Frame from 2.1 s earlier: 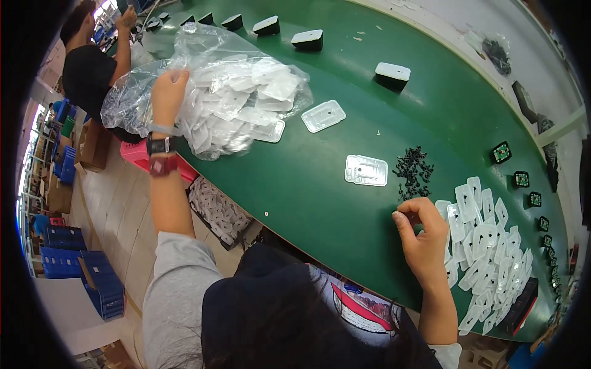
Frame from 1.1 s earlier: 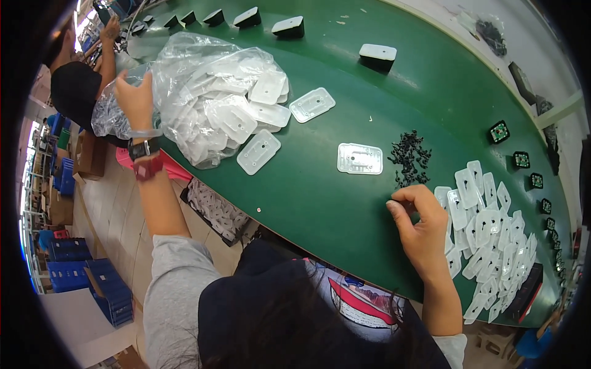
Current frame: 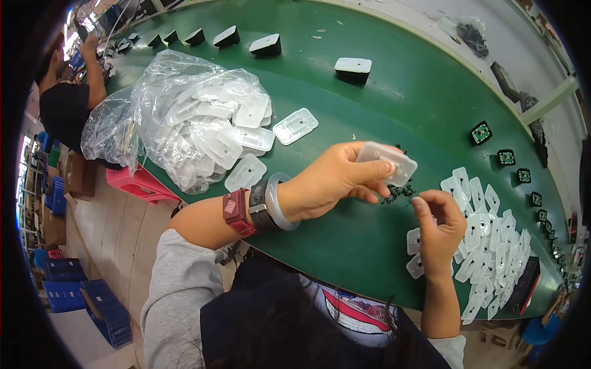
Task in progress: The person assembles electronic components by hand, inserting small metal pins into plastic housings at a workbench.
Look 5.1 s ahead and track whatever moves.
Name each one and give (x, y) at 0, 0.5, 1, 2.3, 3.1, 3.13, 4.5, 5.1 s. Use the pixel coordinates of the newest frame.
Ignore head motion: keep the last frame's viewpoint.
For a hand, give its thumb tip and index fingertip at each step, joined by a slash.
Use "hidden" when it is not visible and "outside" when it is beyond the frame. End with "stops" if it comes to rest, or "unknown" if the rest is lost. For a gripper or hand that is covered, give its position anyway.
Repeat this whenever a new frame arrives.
translucent white plastic cover: (387, 163) (399, 195) (397, 199) (396, 212) (470, 193) (473, 194) (418, 208) (406, 211)
black housing with green circuit board: (480, 134) (480, 134) (480, 134) (480, 134) (480, 134) (480, 134) (397, 189) (388, 198)
left hand: (392, 164)/(398, 160) (392, 201)/(404, 179) (386, 216)/(405, 184) (383, 215)/(389, 202) (468, 125)/(470, 94) (468, 129)/(462, 100) (374, 214)/(411, 175) (393, 222)/(409, 191)
right hand: (412, 204)/(416, 201) (416, 205)/(420, 199) (404, 211)/(408, 208) (394, 218)/(399, 218) (426, 212)/(448, 210) (430, 210)/(451, 209) (397, 220)/(426, 187) (388, 219)/(409, 190)

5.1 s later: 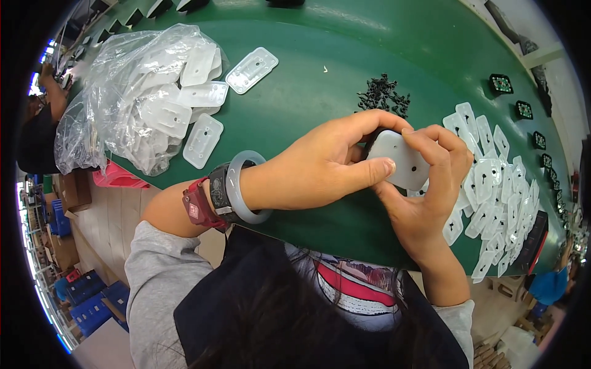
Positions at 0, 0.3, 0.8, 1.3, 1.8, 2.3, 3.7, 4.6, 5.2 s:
translucent white plastic cover: (400, 160) (395, 156) (387, 143) (387, 147) (384, 144) (372, 10) outside stops
translucent white plastic cover: (252, 70) (252, 70) (252, 70) (252, 70) (252, 70) hidden hidden (367, 116) (389, 149)
black housing with green circuit board: (374, 143) (372, 139) (352, 123) (382, 123) (378, 122) (371, 21) (351, 10) stops
left hand: (384, 174)/(403, 132) (384, 168)/(401, 133) (377, 150)/(398, 113) (378, 155)/(398, 119) (370, 149)/(386, 117) (366, 13)/(366, 5) (311, 80)/(329, 45) (367, 134)/(379, 121) (384, 170)/(403, 142)
right hand: (379, 170)/(402, 131) (375, 167)/(397, 128) (411, 164)/(410, 115) (401, 164)/(406, 122) (394, 156)/(399, 123) (388, 159)/(403, 124) (409, 157)/(407, 149) (412, 151)/(416, 148) (413, 154)/(414, 145)

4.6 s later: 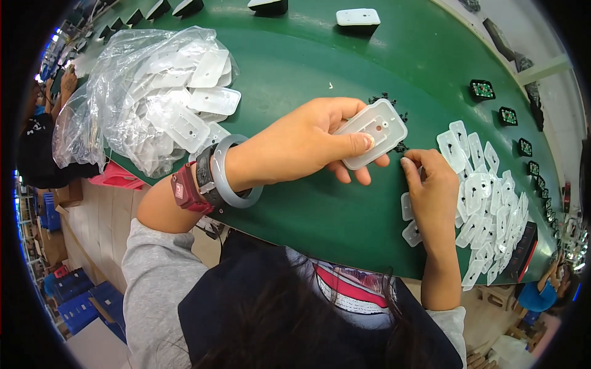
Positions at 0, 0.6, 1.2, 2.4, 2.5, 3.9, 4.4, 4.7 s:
translucent white plastic cover: (371, 134) (388, 164) (384, 170) (376, 174) (376, 174) (381, 189) (391, 183) (400, 186)
small black pin: hidden (406, 162) (391, 167) (383, 172) (382, 172) hidden hidden hidden
left hand: (369, 149)/(379, 138) (382, 183)/(399, 157) (374, 188)/(395, 168) (362, 185)/(381, 181) (362, 185)/(381, 181) (360, 206)/(369, 176) (366, 196)/(375, 174) (369, 166)/(373, 167)
right hand: (407, 166)/(410, 163) (409, 169)/(410, 161) (396, 173)/(399, 166) (389, 176)/(397, 175) (389, 177)/(396, 176) (380, 196)/(385, 193) (382, 191)/(386, 183) (378, 197)/(381, 166)

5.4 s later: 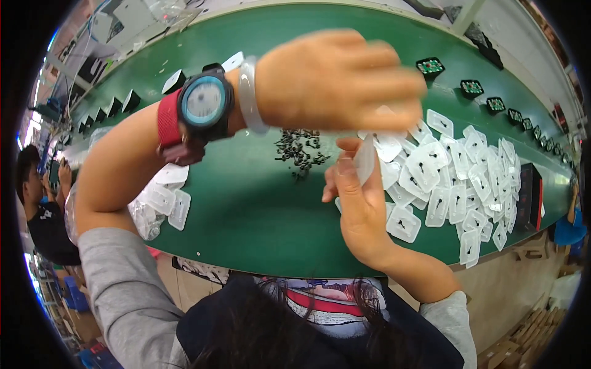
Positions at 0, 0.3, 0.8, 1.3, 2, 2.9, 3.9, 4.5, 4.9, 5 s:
translucent white plastic cover: (365, 160) (360, 159) (355, 165) (337, 196) (298, 193) (288, 185) (278, 188) (284, 185) (286, 87) (288, 67)
black housing with green circuit board: (429, 67) (379, 56) (361, 71) (265, 167) (285, 178) (272, 180) (271, 172) (286, 169) (286, 98) (290, 79)
small black pin: hidden hidden hidden (342, 192) (327, 191) (313, 184) (301, 190) (298, 105) (297, 74) (297, 65)
left hand: (373, 107)/(389, 96) (378, 60)/(364, 33) (346, 89)/(347, 58) (274, 193)/(276, 143) (297, 207)/(307, 164) (291, 195)/(298, 164) (276, 192)/(289, 159) (285, 194)/(292, 160) (282, 95)/(284, 80) (283, 73)/(283, 66)
right hand: (336, 165)/(337, 144) (332, 160)/(329, 145) (326, 166)/(328, 149) (308, 196)/(330, 157) (304, 199)/(302, 155) (306, 203)/(298, 163) (303, 197)/(303, 161) (302, 194)/(305, 154) (303, 189)/(311, 146) (306, 190)/(309, 148)

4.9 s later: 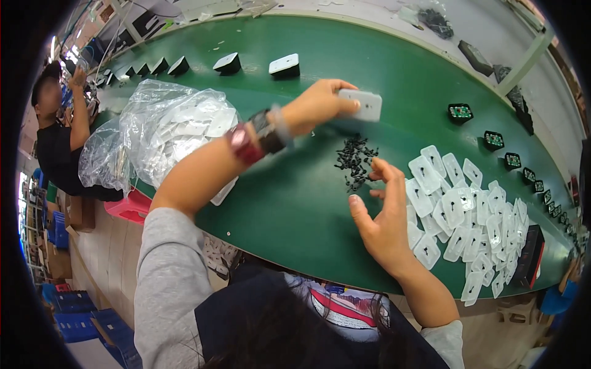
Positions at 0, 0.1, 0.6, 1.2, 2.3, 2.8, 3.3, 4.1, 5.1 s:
translucent white plastic cover: (360, 104) (361, 87) (356, 79) (322, 80) stops
translucent white plastic cover: (226, 147) (226, 147) (226, 147) (226, 147) (226, 147) (226, 147) (226, 147) (226, 147) (271, 144)
black housing with green circuit board: (356, 114) (359, 98) (358, 90) (323, 89) stops
small black pin: (367, 95) (367, 87) (360, 78) hidden hidden hidden hidden hidden hidden
left hand: (354, 110)/(356, 97) (355, 91)/(354, 83) (347, 84)/(341, 73) (320, 158)/(328, 142) (328, 188)/(336, 165) (325, 179)/(329, 172) (342, 175)/(341, 172) (357, 197)/(355, 189) (276, 163)/(281, 149)
right hand: (356, 199)/(373, 163) (357, 201)/(372, 164) (353, 204)/(357, 178) (356, 210)/(352, 201) (362, 207)/(357, 200) (363, 205)/(359, 197) (363, 202)/(360, 194) (368, 195)/(365, 193) (375, 188)/(372, 184)

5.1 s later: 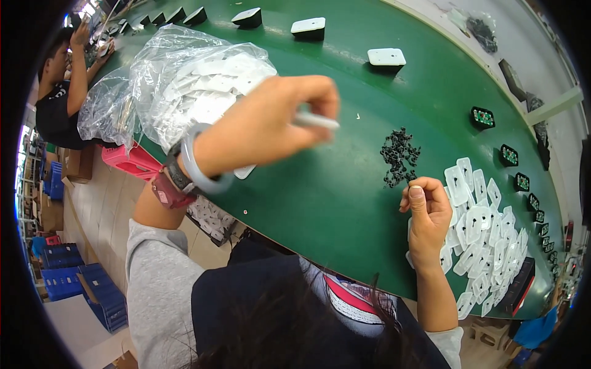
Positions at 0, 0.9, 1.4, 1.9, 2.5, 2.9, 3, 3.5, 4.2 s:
translucent white plastic cover: (316, 121) (401, 178) (395, 187) (392, 188) (389, 183) (389, 184) (389, 183) (392, 187) (404, 191)
small black pin: (408, 183) (431, 186) (413, 198) (403, 190) (398, 188) (396, 189) (395, 186) (399, 191) hidden
left hand: (314, 143)/(325, 128) (384, 189)/(393, 156) (388, 207)/(408, 173) (382, 204)/(404, 175) (380, 199)/(401, 172) (379, 199)/(400, 173) (379, 198)/(400, 173) (380, 202)/(403, 176) (379, 208)/(401, 189)
right hand: (411, 189)/(408, 184) (427, 195)/(430, 190) (410, 202)/(415, 197) (400, 202)/(401, 195) (400, 200)/(400, 193) (399, 201)/(398, 194) (398, 201)/(398, 193) (402, 198)/(404, 184) (398, 203)/(399, 191)

